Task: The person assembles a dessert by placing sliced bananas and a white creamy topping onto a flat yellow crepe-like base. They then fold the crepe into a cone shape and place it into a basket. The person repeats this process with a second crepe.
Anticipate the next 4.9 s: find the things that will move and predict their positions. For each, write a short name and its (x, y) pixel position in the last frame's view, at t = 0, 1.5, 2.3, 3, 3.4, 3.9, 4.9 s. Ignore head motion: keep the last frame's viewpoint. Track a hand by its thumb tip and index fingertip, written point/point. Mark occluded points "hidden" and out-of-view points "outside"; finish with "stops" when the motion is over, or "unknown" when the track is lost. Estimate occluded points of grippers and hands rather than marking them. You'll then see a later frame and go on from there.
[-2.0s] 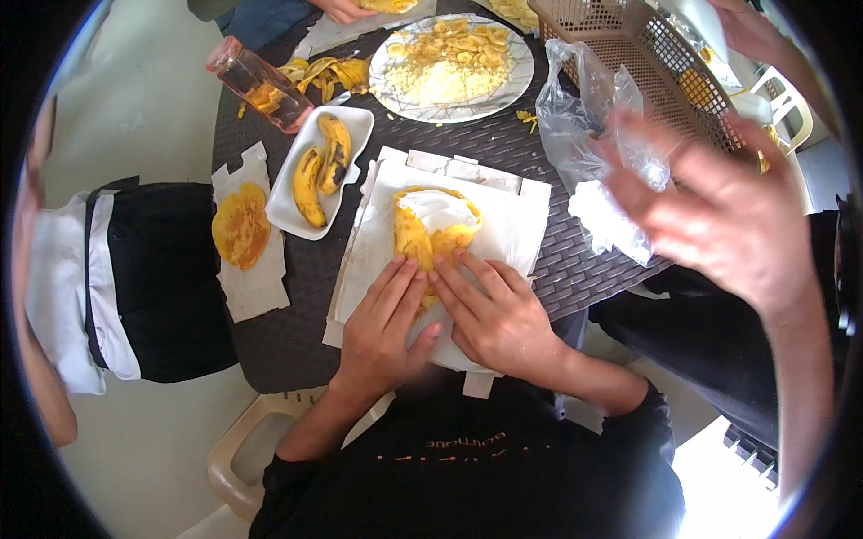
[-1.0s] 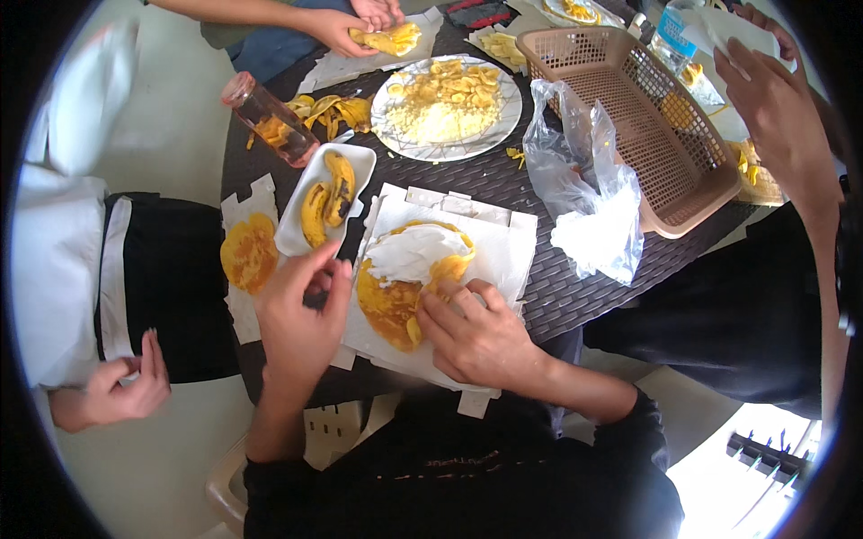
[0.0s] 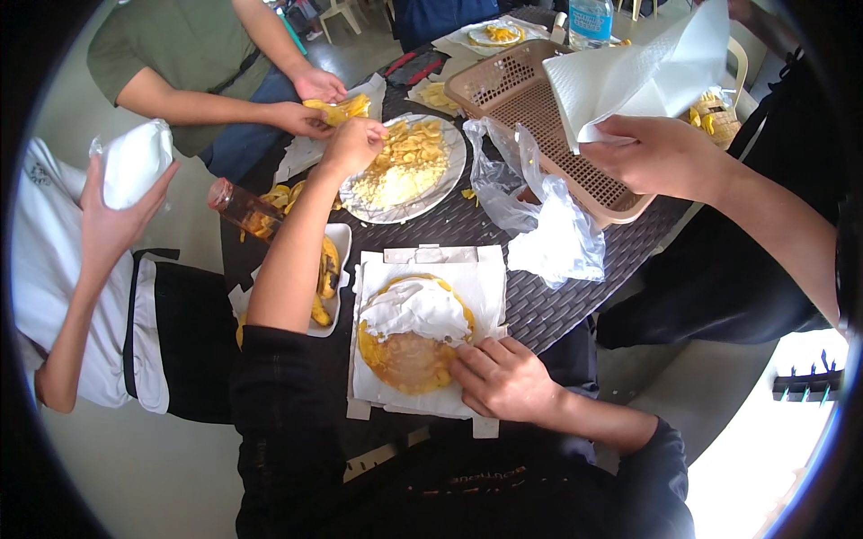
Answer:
banana slice: hidden (378, 180) (441, 294) stops
left hand: (381, 142)/(383, 135) (365, 181)/(366, 178) (405, 253)/(403, 242) (424, 154)/(422, 145) (420, 158)/(420, 146) (422, 161)/(424, 151) (423, 159)/(421, 153)
right hand: (467, 387)/(453, 359) (488, 338)/(479, 312) (504, 300)/(507, 273) (507, 301)/(513, 283) stops

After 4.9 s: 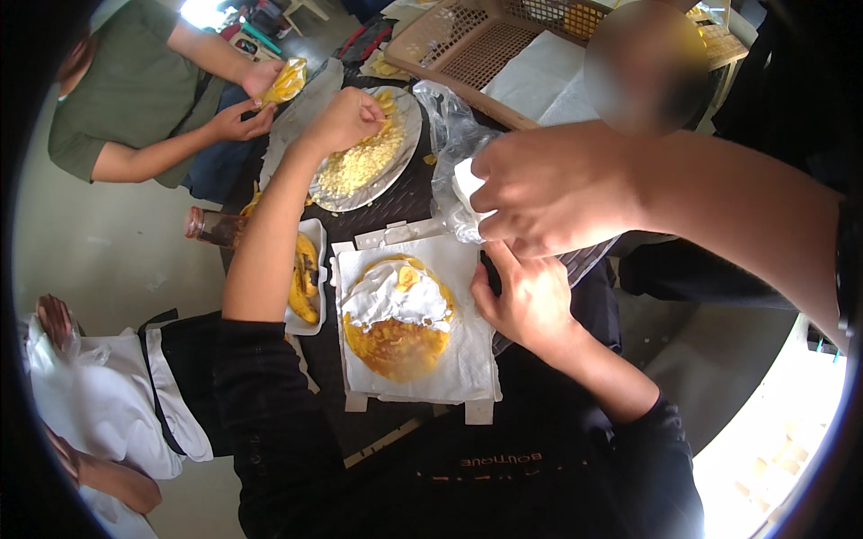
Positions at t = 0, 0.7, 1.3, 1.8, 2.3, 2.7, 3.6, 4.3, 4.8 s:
banana slice: hidden (338, 154) (389, 273) stops
banana slice: hidden hidden hidden hidden hidden hidden hidden (311, 125) (372, 276)
left hand: (379, 128)/(376, 122) (335, 164)/(334, 156) (385, 276)/(380, 271) (383, 271)/(375, 272) (366, 266)/(360, 263) (326, 157)/(324, 150) (360, 125)/(356, 111) (313, 137)/(310, 135) (365, 279)/(365, 278)

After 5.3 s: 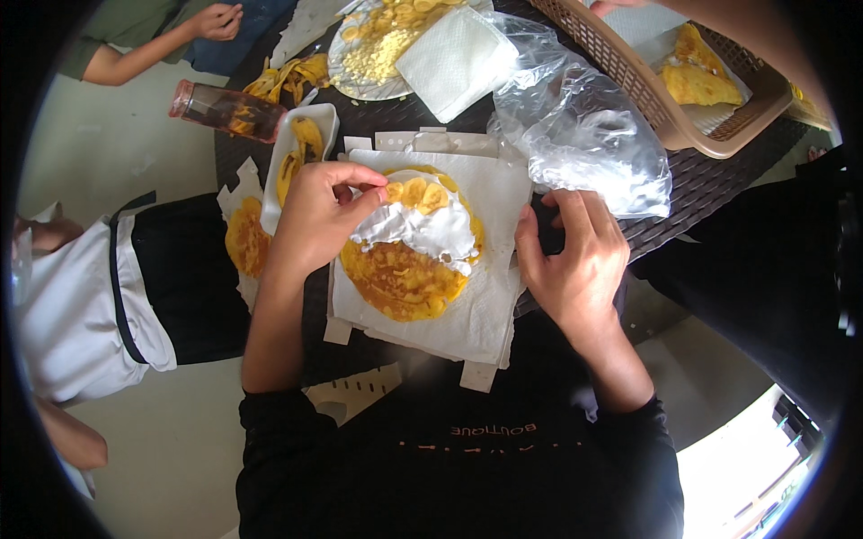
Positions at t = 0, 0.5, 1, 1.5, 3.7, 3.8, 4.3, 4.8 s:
banana slice: hidden hidden hidden hidden (358, 111) (348, 168) (366, 195) (368, 194)
left hand: (384, 195)/(385, 184) (368, 172)/(368, 162) (415, 4)/outside (417, 14)/(415, 4) (361, 114)/(364, 98) (346, 171)/(352, 155) (361, 197)/(361, 186) (358, 196)/(361, 186)

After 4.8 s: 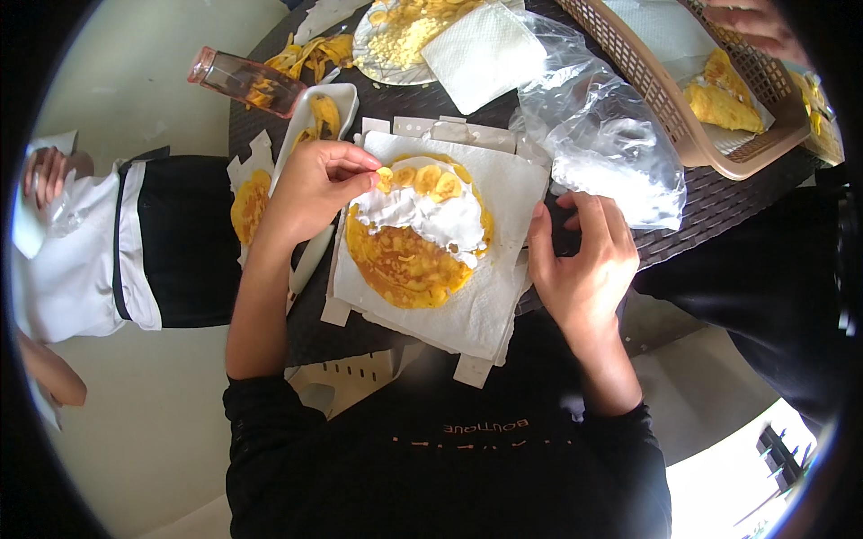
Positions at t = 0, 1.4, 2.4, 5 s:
banana slice: hidden hidden (343, 162) (402, 193)
left hand: (373, 180)/(377, 171) (367, 25)/(370, 9) (335, 164)/(340, 152) (392, 194)/(393, 182)

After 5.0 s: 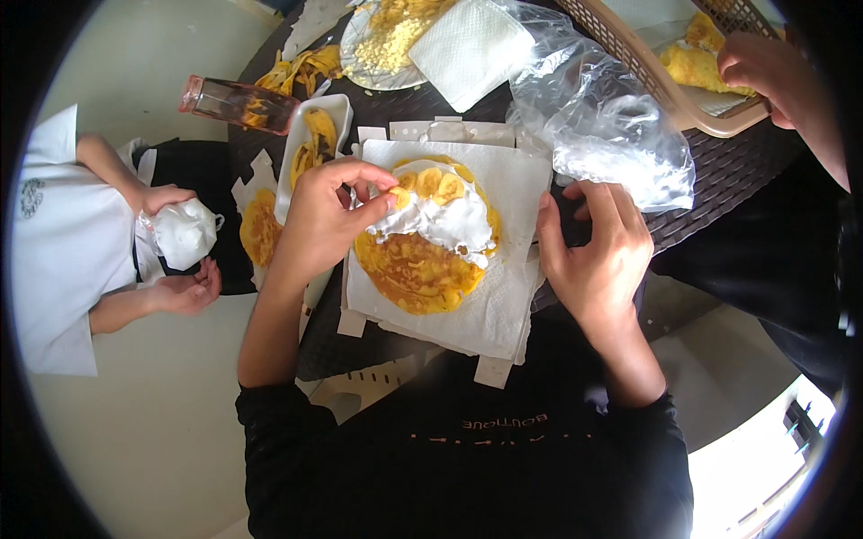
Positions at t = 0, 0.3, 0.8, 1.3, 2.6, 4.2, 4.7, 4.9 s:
banana slice: hidden hidden hidden hidden (411, 3) (417, 199) stops
left hand: (390, 201)/(390, 189) (388, 199)/(389, 192) (377, 24)/(376, 21) outside (414, 13)/(408, 2) (409, 195)/(414, 185) (393, 176)/(400, 167) (365, 79)/(370, 71)

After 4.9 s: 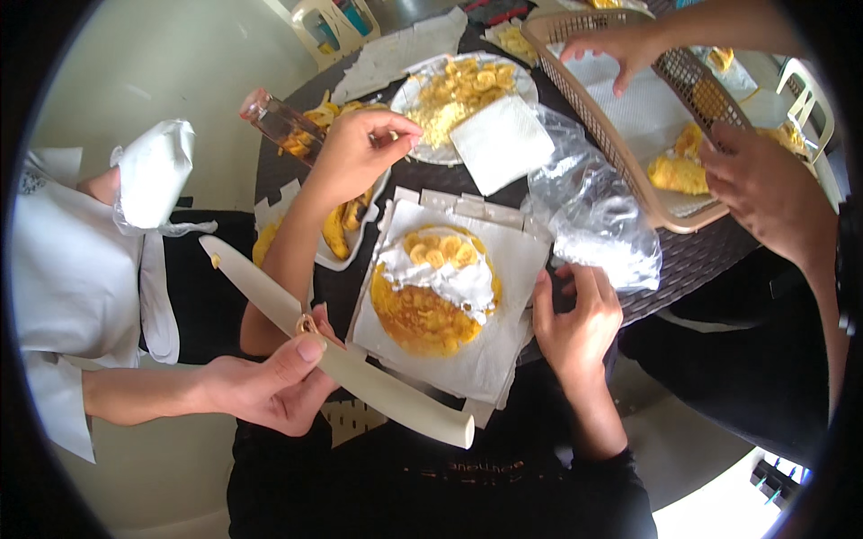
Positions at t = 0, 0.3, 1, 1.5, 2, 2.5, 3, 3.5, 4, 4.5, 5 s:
left hand: (412, 143)/(417, 137) (455, 94)/(456, 90) (485, 87)/(480, 78) (481, 78)/(483, 69) (447, 77)/(447, 70) (449, 72)/(448, 64) (455, 80)/(451, 72) (450, 74)/(453, 69) (441, 77)/(447, 70) (436, 73)/(443, 66) (446, 62)/(450, 59)

